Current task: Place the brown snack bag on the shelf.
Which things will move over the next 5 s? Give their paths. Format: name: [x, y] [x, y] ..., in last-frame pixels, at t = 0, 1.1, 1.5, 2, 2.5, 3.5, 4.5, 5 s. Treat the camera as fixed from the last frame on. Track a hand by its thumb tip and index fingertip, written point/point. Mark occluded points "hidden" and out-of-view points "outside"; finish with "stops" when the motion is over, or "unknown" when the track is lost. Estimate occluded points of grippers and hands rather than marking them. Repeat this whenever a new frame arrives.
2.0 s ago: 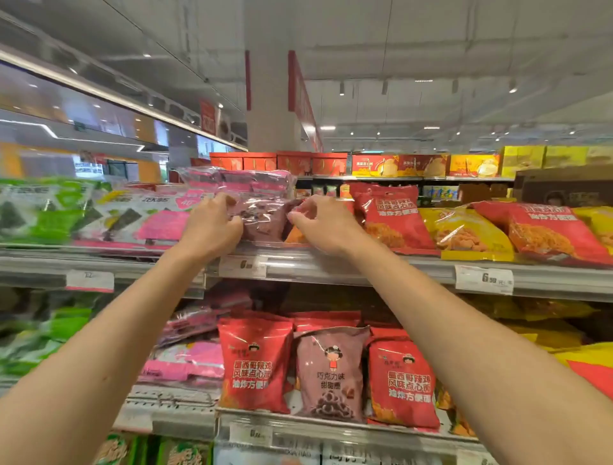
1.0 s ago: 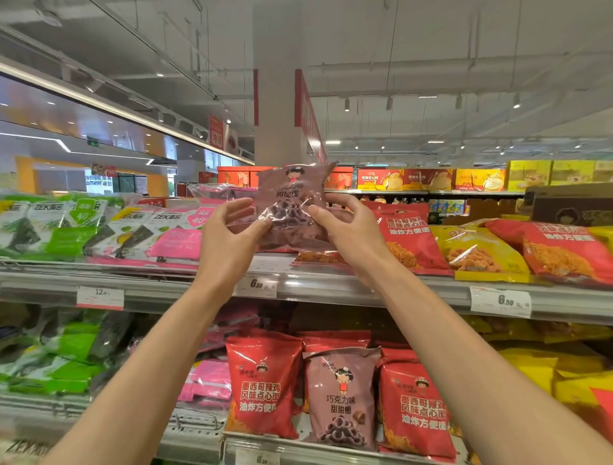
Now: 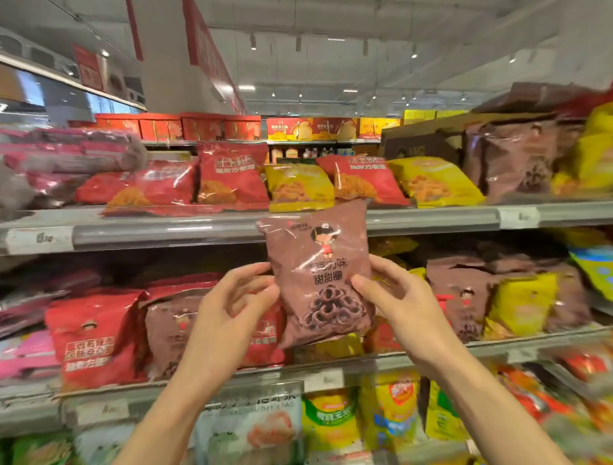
brown chocolate ring snack bag: [319, 275] [595, 317] outside outside outside outside [586, 153] [588, 154]
yellow snack bag: [592, 158] [592, 158] [592, 158] [592, 158] [593, 147] [571, 149] [558, 177] [554, 252]
left hand: [275, 292]/[273, 267] [483, 326]/[463, 310] [530, 298]/[517, 283] outside/[611, 213] outside/[573, 132] [591, 141]/[558, 123] [573, 171]/[545, 158] [567, 253]/[538, 238]
right hand: [356, 283]/[353, 257] outside outside outside outside outside outside/[612, 154] outside

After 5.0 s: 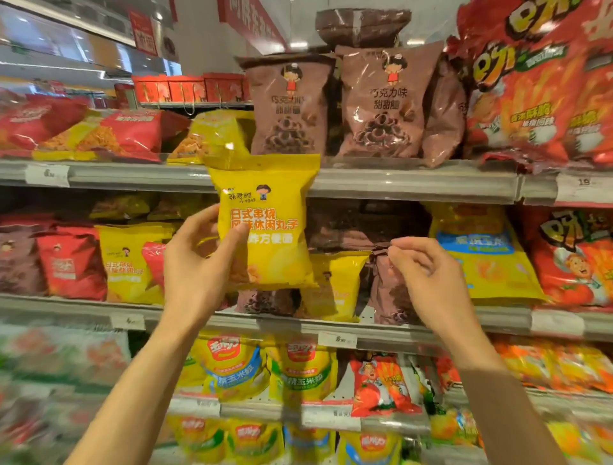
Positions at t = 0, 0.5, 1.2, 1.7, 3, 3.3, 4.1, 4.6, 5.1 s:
yellow snack bag: [265, 222] [156, 272] [61, 239] [23, 187] [59, 101] [131, 103] [155, 129] stops
red noodle snack bag: [129, 134] [129, 134] [129, 134] [129, 134] [136, 98] [167, 116] [160, 124] [136, 196] [62, 259]
left hand: [240, 222]/[225, 203] [127, 280]/[122, 260] [26, 245]/[23, 226] outside [29, 84]/[24, 80] [108, 86]/[102, 86] [92, 107]/[96, 94] [12, 215]/[14, 205] outside
right hand: [390, 251]/[391, 246] [279, 318]/[281, 310] [189, 263]/[188, 258] [135, 186]/[139, 183] [147, 85]/[171, 96] [175, 113]/[203, 116] [168, 127]/[188, 118] [133, 217]/[161, 199] [43, 281]/[81, 264]

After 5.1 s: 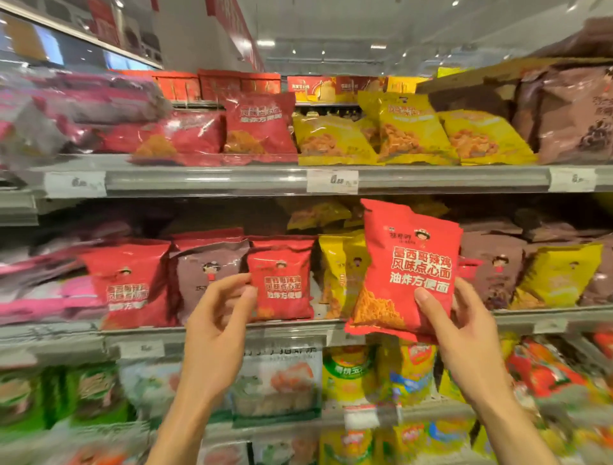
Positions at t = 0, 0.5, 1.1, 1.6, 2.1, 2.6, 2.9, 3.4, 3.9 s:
red noodle snack bag: [404, 272] [315, 266] [274, 225] [153, 168] [77, 86] [86, 131] [89, 138] stops
left hand: [252, 291]/[252, 279] [161, 282]/[162, 270] [116, 220]/[115, 207] [3, 173]/outside outside outside/[1, 136] outside outside [128, 291]/[130, 262]
right hand: [420, 298]/[423, 276] [326, 291]/[342, 268] [279, 246]/[295, 226] [146, 194]/[177, 175] [73, 89]/[109, 74] [77, 125]/[96, 99] [75, 128]/[109, 98] [77, 139]/[86, 126] [216, 282]/[236, 273]

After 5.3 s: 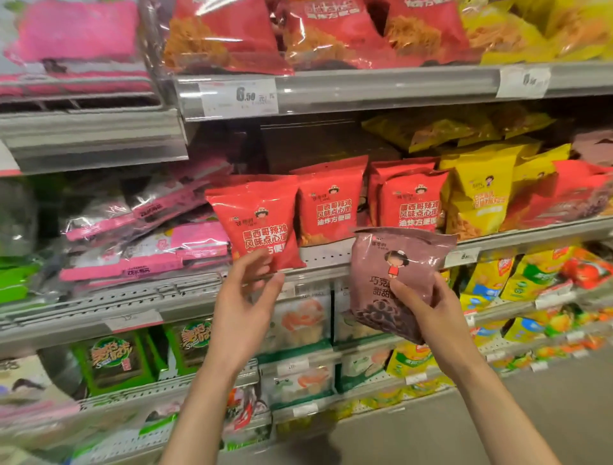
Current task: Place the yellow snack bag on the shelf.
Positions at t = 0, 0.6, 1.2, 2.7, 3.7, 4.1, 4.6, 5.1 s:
brown chocolate ring snack bag: [396, 283] [548, 278] outside outside outside outside outside outside
left hand: [280, 275]/[271, 252] [443, 285]/[433, 266] [506, 260]/[490, 246] outside outside outside outside outside
right hand: [396, 287]/[401, 269] [538, 282]/[541, 269] outside outside outside outside outside outside

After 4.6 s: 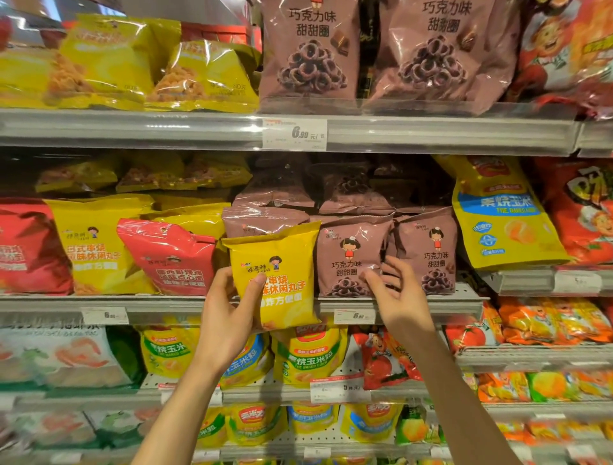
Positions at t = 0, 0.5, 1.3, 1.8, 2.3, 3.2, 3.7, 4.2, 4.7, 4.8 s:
yellow snack bag: [275, 277] [239, 332] [50, 339] [41, 298] [57, 278] [145, 245] [188, 235] [199, 249] [194, 250] [194, 254]
red noodle snack bag: [170, 257] [170, 257] [170, 257] [170, 257] [178, 248] [203, 252] [244, 264] [245, 268] [243, 283] [242, 288]
left hand: [259, 274]/[254, 270] [224, 335]/[220, 330] [10, 339]/[27, 339] [13, 302]/[15, 297] [24, 277]/[29, 270] [117, 230]/[114, 240] [163, 226]/[159, 223] [175, 244]/[172, 244] [161, 262]/[144, 234] [151, 269]/[142, 243]
right hand: [366, 273]/[382, 257] [364, 355]/[364, 345] [217, 386]/[217, 375] [198, 289]/[225, 278] [169, 253]/[203, 231] [196, 248]/[222, 238] [239, 261]/[260, 252] [241, 267]/[258, 257] [239, 285]/[257, 272] [234, 293]/[256, 281]

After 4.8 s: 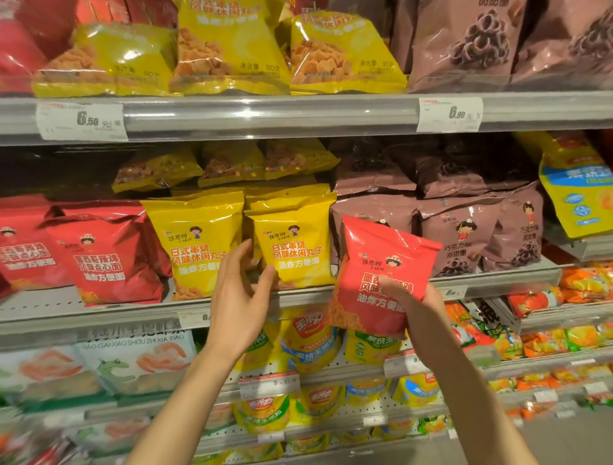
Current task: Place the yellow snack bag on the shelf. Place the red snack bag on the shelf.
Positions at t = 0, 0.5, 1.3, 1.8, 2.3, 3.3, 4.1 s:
red noodle snack bag: [381, 277] [330, 329] [80, 361] [13, 338] outside outside outside
left hand: [271, 266]/[249, 240] [189, 338]/[187, 325] outside outside outside outside outside
right hand: [381, 283]/[380, 269] [330, 339]/[337, 314] [85, 369]/[107, 345] outside/[66, 311] outside outside/[53, 235] outside

